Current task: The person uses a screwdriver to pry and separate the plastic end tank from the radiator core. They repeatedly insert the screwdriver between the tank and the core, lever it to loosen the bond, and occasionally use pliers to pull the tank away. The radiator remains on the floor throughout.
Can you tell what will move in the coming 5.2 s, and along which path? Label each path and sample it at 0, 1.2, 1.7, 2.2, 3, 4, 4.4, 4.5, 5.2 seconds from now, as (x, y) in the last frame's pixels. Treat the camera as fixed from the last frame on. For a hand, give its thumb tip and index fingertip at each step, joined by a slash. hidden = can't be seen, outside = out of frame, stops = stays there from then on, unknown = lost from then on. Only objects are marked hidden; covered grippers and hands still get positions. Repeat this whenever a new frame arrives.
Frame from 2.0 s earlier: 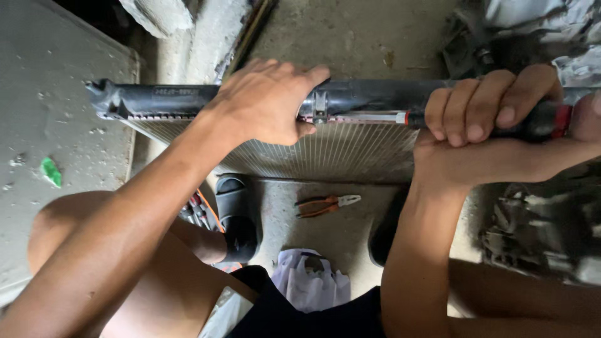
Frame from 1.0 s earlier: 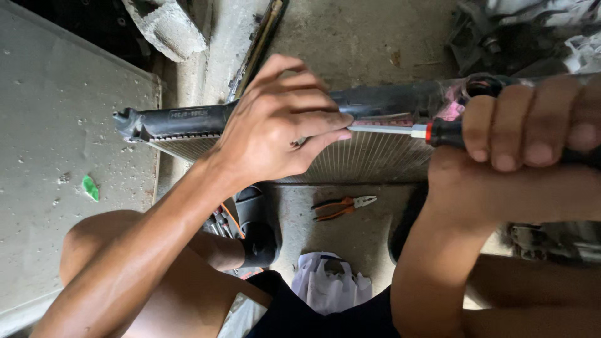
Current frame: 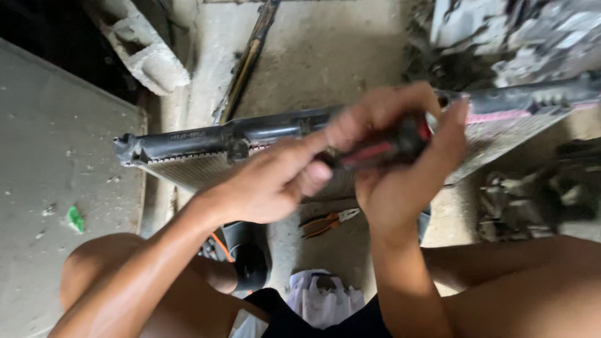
red and black screwdriver: (347, 158) (299, 91) (395, 109) (396, 109) (357, 131) (382, 117) (404, 120) (418, 119) (397, 132)
car radiator with black plastic tank: (347, 155) (347, 155) (347, 155) (337, 149) (344, 154) (337, 159) (338, 161) (337, 162) (338, 166)
left hand: (331, 167)/(339, 152) (295, 109)/(290, 107) (315, 110)/(317, 115) (277, 144)/(274, 109) (341, 139)/(323, 117) (358, 134)/(332, 109) (360, 134)/(332, 109) stops
right hand: (481, 114)/(400, 112) (421, 106)/(395, 71) (423, 101)/(415, 90) (413, 98)/(417, 87) (368, 139)/(359, 111) (477, 71)/(414, 111) (506, 93)/(449, 124) (513, 86)/(471, 119) (451, 135)/(445, 128)

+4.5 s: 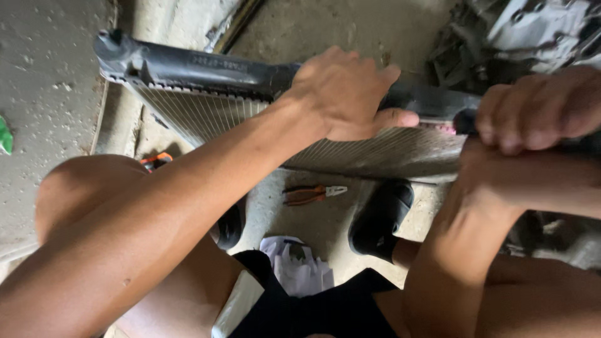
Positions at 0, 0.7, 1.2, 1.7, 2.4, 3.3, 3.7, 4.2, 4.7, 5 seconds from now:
red and black screwdriver: (488, 126) (478, 137) (475, 130) (467, 139) (489, 138) (483, 104) (475, 69) (484, 93) (466, 135) (464, 70)
car radiator with black plastic tank: (362, 141) (359, 142) (361, 142) (355, 143) (349, 141) (352, 142) (350, 140) (358, 145) stops
left hand: (415, 124)/(377, 84) (413, 124)/(380, 86) (416, 123)/(382, 82) (413, 124)/(382, 81) (346, 121)/(383, 78) (353, 117)/(382, 80) (354, 115)/(377, 82) (349, 119)/(384, 88) (368, 131)/(365, 89) (396, 130)/(364, 97)
right hand: outside/(551, 145) (563, 166)/(536, 150) (588, 186)/(498, 137) (572, 209)/(483, 148) (558, 129)/(521, 147) (566, 72)/(516, 115) outside/(529, 47) (526, 25)/(522, 74) (475, 92)/(486, 132) outside/(504, 11)

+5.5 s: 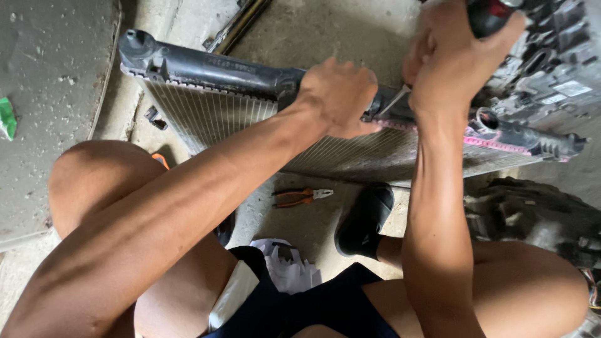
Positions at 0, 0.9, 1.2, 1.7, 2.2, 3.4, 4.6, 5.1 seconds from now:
red and black screwdriver: (427, 68) (449, 97) (441, 114) (438, 76) (474, 107) (441, 94) (430, 77) (439, 89)
left hand: (371, 133)/(343, 100) (349, 129)/(354, 93) (348, 129)/(348, 93) (350, 130)/(351, 95) (345, 131)/(358, 98) (334, 123)/(344, 102) (333, 118)/(342, 99) (325, 114)/(332, 107)
right hand: outside/(446, 27) (479, 52)/(471, 88) (464, 80)/(461, 114) (462, 23)/(464, 48) (525, 60)/(513, 88) (474, 45)/(470, 82) (468, 13)/(470, 28) (485, 26)/(473, 54)

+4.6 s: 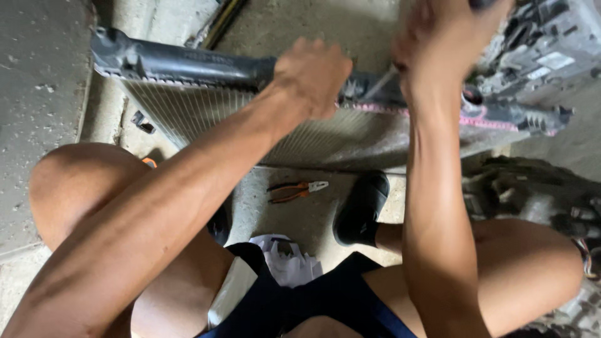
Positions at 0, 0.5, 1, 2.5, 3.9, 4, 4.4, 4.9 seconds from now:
red and black screwdriver: (411, 54) (420, 65) (405, 48) (421, 73) (423, 102) (429, 106) (417, 101) (418, 66)
left hand: (320, 106)/(327, 86) (312, 102)/(318, 95) (320, 103)/(330, 85) (314, 104)/(325, 90) (316, 111)/(321, 89) (315, 110)/(319, 90) (317, 106)/(328, 86) (321, 101)/(334, 86)
right hand: outside/(447, 0) outside/(451, 26) outside/(432, 14) (477, 10)/(457, 42) (461, 62)/(454, 98) (463, 66)/(456, 98) (467, 75)/(443, 97) (452, 11)/(440, 45)

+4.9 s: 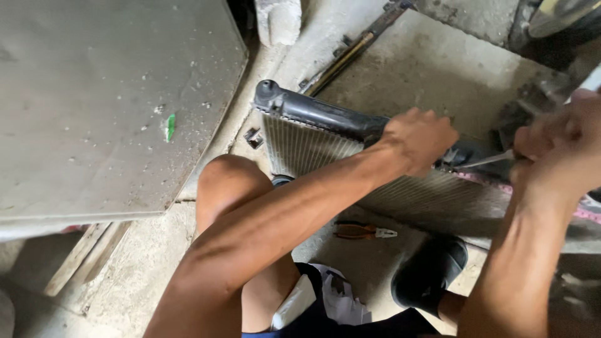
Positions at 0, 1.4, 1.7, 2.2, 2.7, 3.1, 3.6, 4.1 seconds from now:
red and black screwdriver: (535, 146) (524, 123) (528, 146) (520, 123) (537, 141) (534, 178) (535, 141) (532, 125)
left hand: (417, 158)/(432, 147) (410, 160)/(421, 139) (408, 161)/(424, 143) (413, 167)/(434, 136) (413, 165)/(430, 139) stops
right hand: (588, 101)/(568, 131) (587, 59)/(582, 84) (590, 83)/(585, 112) (589, 56)/(566, 85) (598, 80)/(590, 117) (582, 146)/(574, 174) (593, 81)/(579, 115) (587, 58)/(575, 90)

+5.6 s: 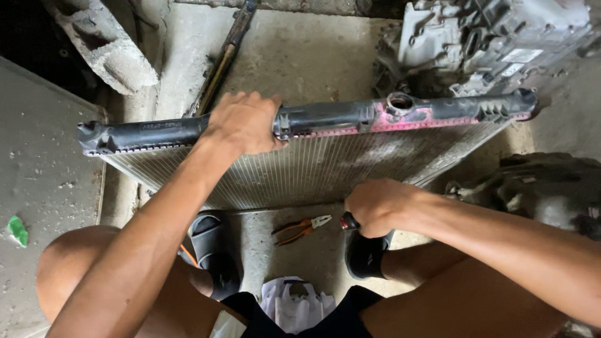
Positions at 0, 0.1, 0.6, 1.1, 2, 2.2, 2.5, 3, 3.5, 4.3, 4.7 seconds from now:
red and black screwdriver: (374, 211) (374, 206) (366, 172) (362, 153) (357, 107) (355, 94) (354, 108) (355, 123) (343, 107) (347, 98) (367, 119)
left hand: (282, 146)/(274, 114) (281, 146)/(272, 113) (273, 150)/(261, 113) (247, 121)/(231, 102) (284, 132)/(263, 113) (287, 131)/(264, 107) (275, 137)/(256, 117) (270, 141)/(250, 117) (272, 144)/(251, 114) (281, 139)/(258, 111) (280, 141)/(260, 109)
right hand: (367, 223)/(365, 221) (369, 219)/(366, 216) (336, 197)/(339, 192) (327, 179)/(332, 173) unknown

